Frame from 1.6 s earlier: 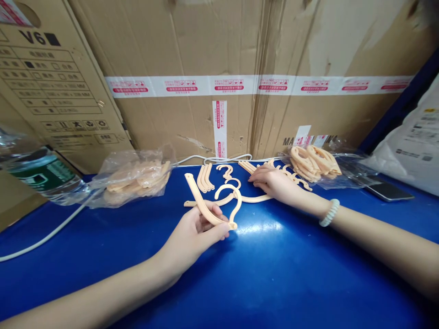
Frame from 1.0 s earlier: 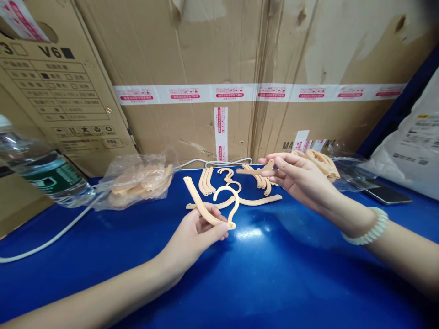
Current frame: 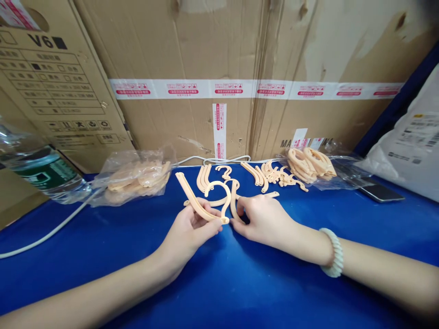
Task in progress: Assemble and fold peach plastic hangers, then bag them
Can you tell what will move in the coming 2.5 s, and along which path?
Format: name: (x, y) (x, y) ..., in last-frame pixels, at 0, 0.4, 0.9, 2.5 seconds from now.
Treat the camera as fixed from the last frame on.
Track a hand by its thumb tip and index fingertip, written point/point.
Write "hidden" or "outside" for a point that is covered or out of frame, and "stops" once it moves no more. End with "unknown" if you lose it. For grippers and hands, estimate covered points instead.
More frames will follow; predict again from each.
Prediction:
peach hanger arm with hook: (200, 207) (199, 207) (201, 210) (192, 212)
peach hanger arm: (234, 202) (241, 180) (248, 198) (258, 201)
left hand: (227, 220)/(210, 212) (228, 221)/(210, 212) (233, 236)/(212, 220) (228, 221)/(205, 219)
right hand: (235, 221)/(243, 219) (250, 212)/(252, 208) (234, 225)/(233, 218) (237, 217)/(245, 207)

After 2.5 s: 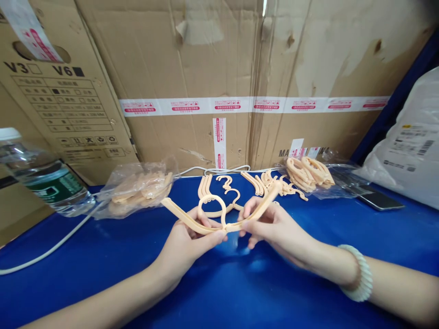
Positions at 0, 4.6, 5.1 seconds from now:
peach hanger arm with hook: (194, 224) (223, 218) (223, 218)
peach hanger arm: (201, 187) (195, 182) (214, 202)
left hand: (229, 232)/(207, 231) (189, 197)/(201, 201) (217, 222)/(219, 225)

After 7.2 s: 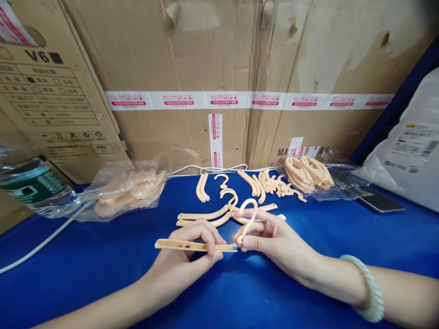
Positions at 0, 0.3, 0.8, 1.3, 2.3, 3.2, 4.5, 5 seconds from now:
peach hanger arm: (195, 246) (194, 250) (196, 256) (197, 254) (197, 243) (193, 220) (190, 227) (191, 229)
peach hanger hook: (250, 216) (244, 221) (243, 223) (246, 226) (253, 217) (214, 210) (210, 232) (212, 235)
peach hanger arm: (249, 182) (249, 182) (249, 182) (249, 182) (249, 182) (250, 181) (245, 199) (246, 214)
left hand: (220, 249)/(211, 261) (220, 251)/(211, 264) (222, 254)/(214, 270) (225, 259)/(214, 267) (230, 265)/(231, 240) (230, 240)/(219, 239) (229, 246)/(225, 244) (229, 259)/(224, 251)
right hand: (241, 242)/(242, 226) (237, 244)/(234, 241) (234, 243)/(238, 245) (230, 247)/(239, 244) (239, 234)/(242, 234) (253, 194)/(248, 196) (238, 234)/(235, 217) (230, 253)/(229, 230)

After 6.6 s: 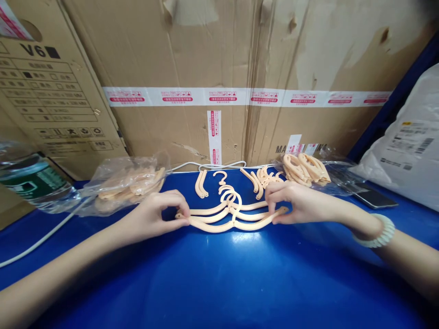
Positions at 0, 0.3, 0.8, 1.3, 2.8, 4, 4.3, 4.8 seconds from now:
left hand: (190, 218)/(187, 220) (187, 224)/(184, 232) (185, 221)/(178, 229) (191, 224)/(192, 226) (187, 211)/(191, 209) (180, 204)/(185, 207) (180, 203)/(184, 209) (180, 202)/(184, 211)
right hand: (271, 219)/(272, 219) (269, 223)/(271, 222) (270, 216)/(262, 205) (270, 216)/(258, 202) (294, 208)/(275, 203) (293, 206)/(290, 206) stops

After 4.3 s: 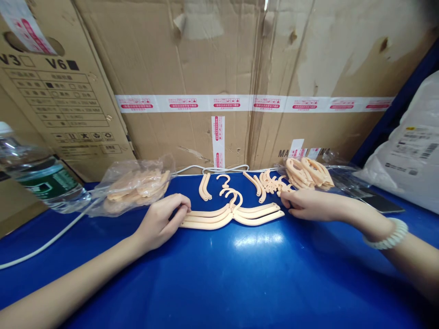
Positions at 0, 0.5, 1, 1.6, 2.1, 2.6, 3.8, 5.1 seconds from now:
peach hanger arm: (201, 188) (201, 188) (201, 188) (201, 188) (202, 188) (199, 188) (210, 237) (205, 241)
peach hanger hook: (225, 180) (225, 180) (225, 180) (225, 180) (221, 178) (237, 157) (269, 190) (253, 215)
left hand: (185, 205)/(189, 211) (186, 204)/(189, 213) (187, 205)/(192, 208) (194, 196)/(204, 196) (197, 196)/(203, 196) (200, 191)/(203, 195) (230, 245)/(219, 238) (224, 242)/(217, 246)
right hand: (296, 210)/(293, 211) (296, 211)/(293, 211) (296, 210)/(293, 211) (259, 185)/(253, 188) (225, 184)/(221, 185) (233, 161)/(233, 165) (254, 212)/(257, 195) (246, 237)/(241, 237)

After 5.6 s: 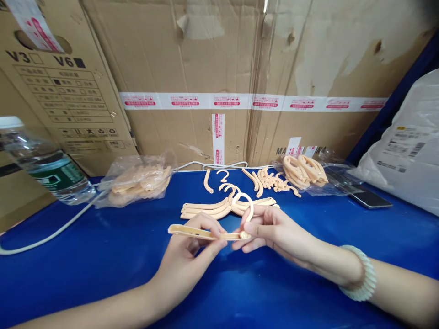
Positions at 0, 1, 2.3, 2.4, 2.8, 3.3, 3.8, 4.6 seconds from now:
peach hanger arm: (205, 234) (210, 223) (201, 219) stops
peach hanger hook: (246, 207) (244, 222) (227, 208) (225, 209) (223, 211) (219, 222) (219, 224) (223, 219)
peach hanger arm: (252, 179) (252, 179) (254, 176) (252, 168) (249, 168) (254, 194) (257, 211) (255, 215)
left hand: (224, 237)/(221, 243) (232, 241)/(222, 226) (232, 235)/(216, 225) (231, 234)/(216, 226) (233, 235)/(216, 225) (233, 236)/(220, 228) (235, 243)/(224, 232) (232, 242)/(219, 231)
right hand: (240, 227)/(243, 229) (231, 244)/(240, 246) (251, 176)/(247, 179) (257, 168)/(252, 167) (265, 185)/(256, 184) (246, 220)/(245, 218) (239, 242)/(238, 230) (237, 250)/(236, 237)

